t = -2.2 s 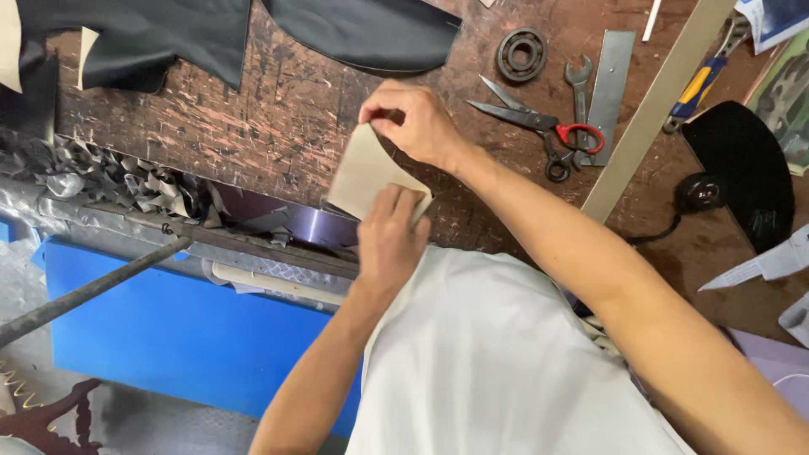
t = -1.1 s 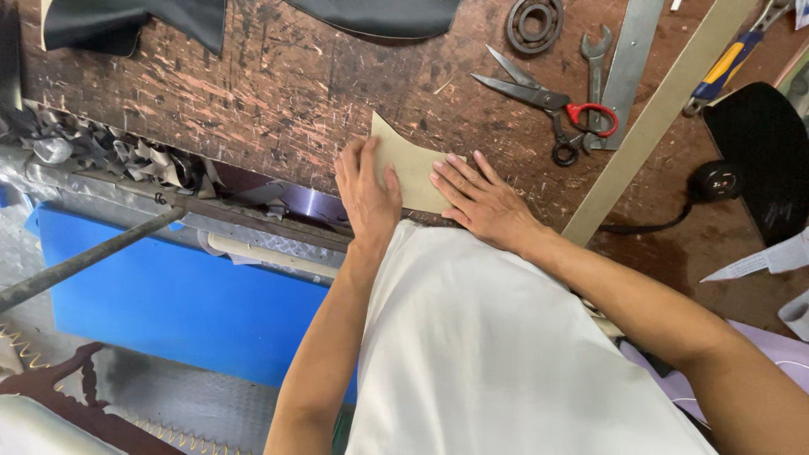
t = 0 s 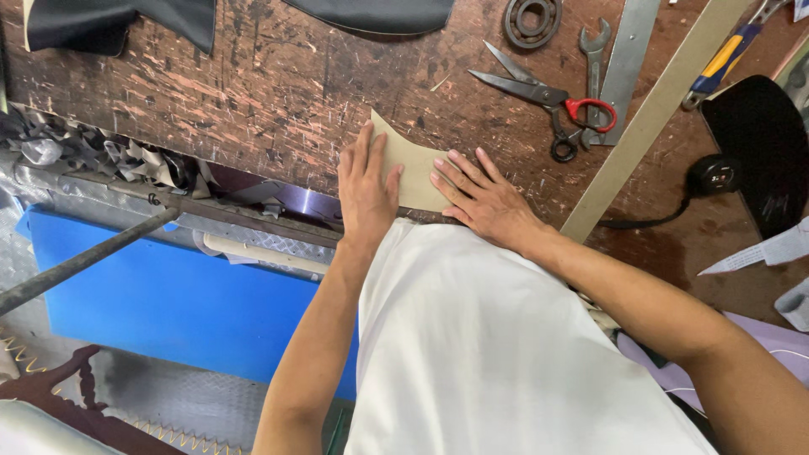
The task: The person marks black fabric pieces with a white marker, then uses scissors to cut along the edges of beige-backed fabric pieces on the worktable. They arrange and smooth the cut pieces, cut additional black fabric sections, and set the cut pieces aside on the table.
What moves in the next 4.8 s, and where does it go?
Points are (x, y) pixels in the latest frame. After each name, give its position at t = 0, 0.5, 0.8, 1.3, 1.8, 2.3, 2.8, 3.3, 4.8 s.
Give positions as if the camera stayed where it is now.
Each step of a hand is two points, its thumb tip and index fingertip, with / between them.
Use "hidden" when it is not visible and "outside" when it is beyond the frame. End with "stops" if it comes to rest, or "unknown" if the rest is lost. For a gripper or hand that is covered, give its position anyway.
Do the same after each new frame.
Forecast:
small beige pattern piece with curved edge: (416, 171) (413, 176) (410, 188) (389, 246) (183, 164) outside outside outside outside
long black leather sheet: (162, 11) (162, 11) (162, 11) (162, 11) (162, 11) (162, 11) (162, 11) (162, 11) outside
left hand: (398, 171)/(383, 134) (390, 172)/(406, 136) (392, 168)/(368, 125) (385, 189)/(376, 163) (348, 152)/(346, 136) (282, 138)/(296, 123) outside outside (92, 67)/(65, 29)

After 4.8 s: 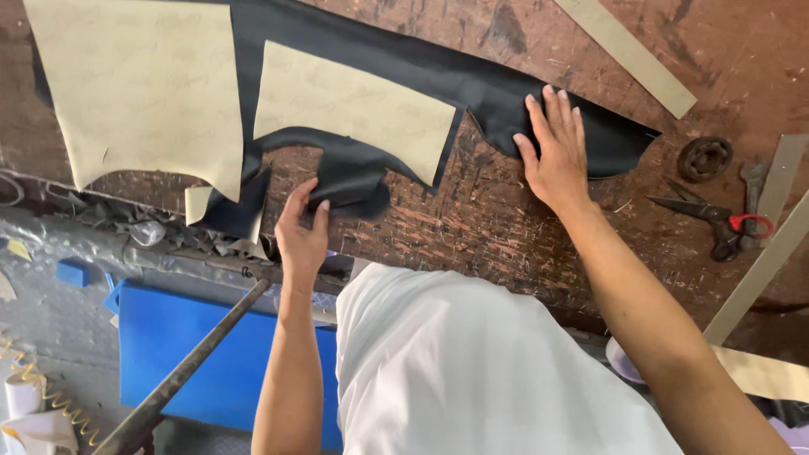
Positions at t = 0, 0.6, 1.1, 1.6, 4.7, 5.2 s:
long black leather sheet: (377, 56) (405, 60) (416, 57) (430, 65) (448, 72) (448, 72)
large beige panel: (144, 88) (144, 88) (210, 74) (183, 45) (138, 46) (138, 46)
left hand: (324, 201)/(309, 175) (321, 226)/(317, 215) (299, 117)/(237, 77) (282, 104)/(223, 46) (616, 366)/(620, 357) (619, 369)/(621, 356)
right hand: (518, 137)/(531, 98) (554, 151)/(567, 112) (579, 152)/(593, 110) (568, 160)/(589, 116) unknown

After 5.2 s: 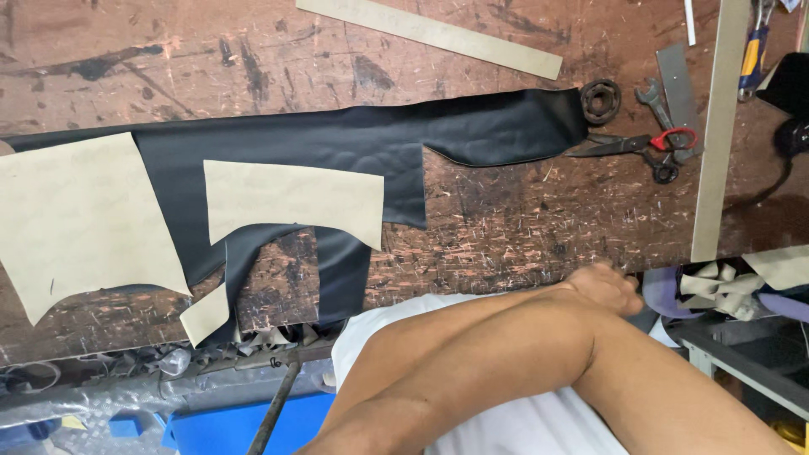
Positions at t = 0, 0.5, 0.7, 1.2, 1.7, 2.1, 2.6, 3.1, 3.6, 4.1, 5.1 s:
small beige pattern piece with curved edge: (296, 196) (296, 196) (296, 196) (296, 194) (305, 188) (328, 180) stops
left hand: (620, 323)/(619, 309) (589, 284)/(599, 265) (404, 211)/(408, 186) (233, 214)/(196, 202) (263, 205)/(250, 199) (261, 200)/(249, 196) (262, 198)/(251, 202) (267, 200)/(253, 206) (345, 197)/(312, 170) (427, 212)/(395, 165) (420, 205)/(395, 165)

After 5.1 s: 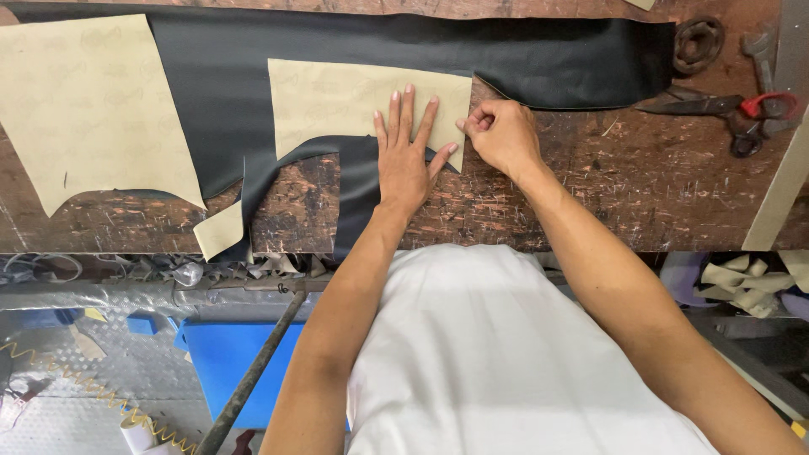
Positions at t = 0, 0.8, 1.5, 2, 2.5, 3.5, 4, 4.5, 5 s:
small beige pattern piece with curved edge: (367, 101) (367, 101) (367, 100) (364, 101) (365, 101) (376, 117) stops
round metal ball bearing: (696, 45) (697, 47) (525, 64) (444, 111) stops
flat rectangular metal plate: (791, 53) (791, 53) (791, 53) (791, 53) (800, 36) (397, 46) (352, 99) stops
scissors with red and black handles: (729, 106) (729, 106) (729, 106) (729, 106) (729, 106) (729, 106) (729, 106) (729, 106) (703, 127)
left hand: (457, 146)/(436, 95) (458, 154)/(435, 97) (463, 160)/(413, 87) (456, 157)/(407, 83) (364, 116)/(328, 95) (348, 151)/(335, 127) (346, 162)/(325, 138) (270, 202)/(217, 182) (253, 231)/(224, 217)
right hand: (455, 120)/(467, 123) (689, 71)/(699, 16) (514, 96)/(543, 17) (578, 62)/(595, 27) (760, 33)/outside (408, 41)/(398, 26) (405, 68)/(395, 45) (681, 123)/(714, 89) (708, 157)/(730, 121)

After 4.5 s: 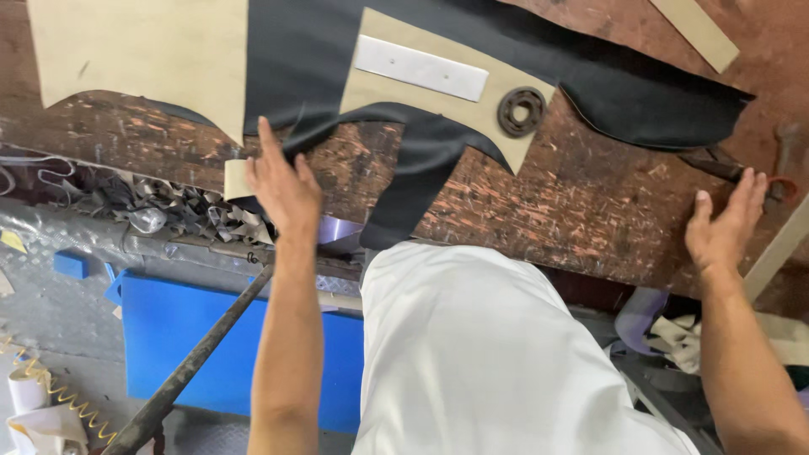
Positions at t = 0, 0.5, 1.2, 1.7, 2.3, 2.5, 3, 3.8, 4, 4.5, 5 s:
long black leather sheet: (453, 20) (449, 18) (458, 27) (527, 53) (422, 152) stops
scissors with red and black handles: (736, 173) (723, 190) (710, 214) (657, 207) (549, 233) (544, 230) (539, 231) (537, 230) stops
left hand: (304, 158)/(258, 121) (284, 183)/(259, 160) (353, 185)/(320, 159) (422, 177)/(411, 146) (491, 175)/(514, 153) (498, 170)/(517, 156) (496, 169)/(512, 157) (494, 170)/(512, 157) (492, 169)/(512, 157) (486, 166)/(508, 149) (486, 166)/(507, 149)
right hand: (713, 180)/(750, 158) (720, 217)/(748, 189) (673, 235)/(717, 206) (625, 246)/(634, 210) (557, 281)/(545, 259) (552, 277)/(542, 256) (544, 278)/(541, 261) (539, 278)/(541, 266) (535, 274)/(536, 261) stops

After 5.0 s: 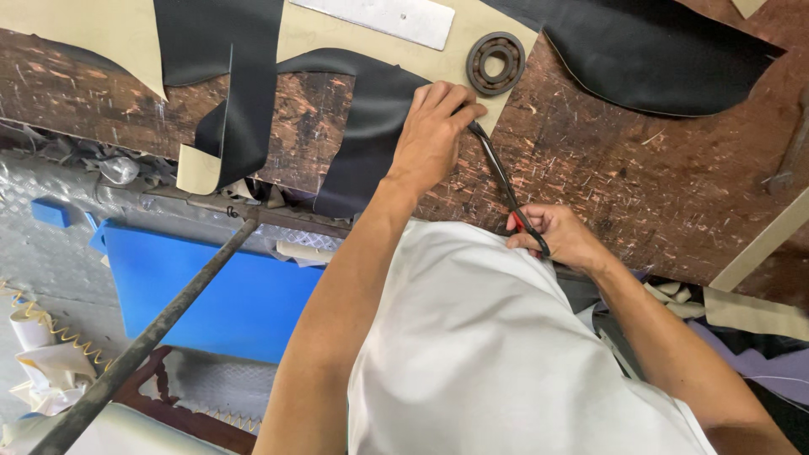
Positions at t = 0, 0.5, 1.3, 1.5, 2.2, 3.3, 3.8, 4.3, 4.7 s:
scissors with red and black handles: (511, 197) (512, 194) (514, 194) (512, 193) (514, 192) (512, 192) (513, 189) (513, 186) (518, 182)
left hand: (457, 128)/(480, 109) (457, 128)/(480, 109) (456, 126)/(480, 109) (455, 127)/(480, 108) (457, 127)/(480, 108) (449, 124)/(481, 95) (449, 123)/(479, 97) (444, 120)/(468, 95) (444, 110)/(441, 84)
right hand: (505, 243)/(508, 231) (507, 241)/(510, 229) (513, 240)/(511, 227) (510, 242)/(508, 229) (509, 240)/(513, 227) (504, 236)/(513, 225) (506, 235)/(514, 222) (510, 232)/(515, 220) (517, 226)/(519, 214)

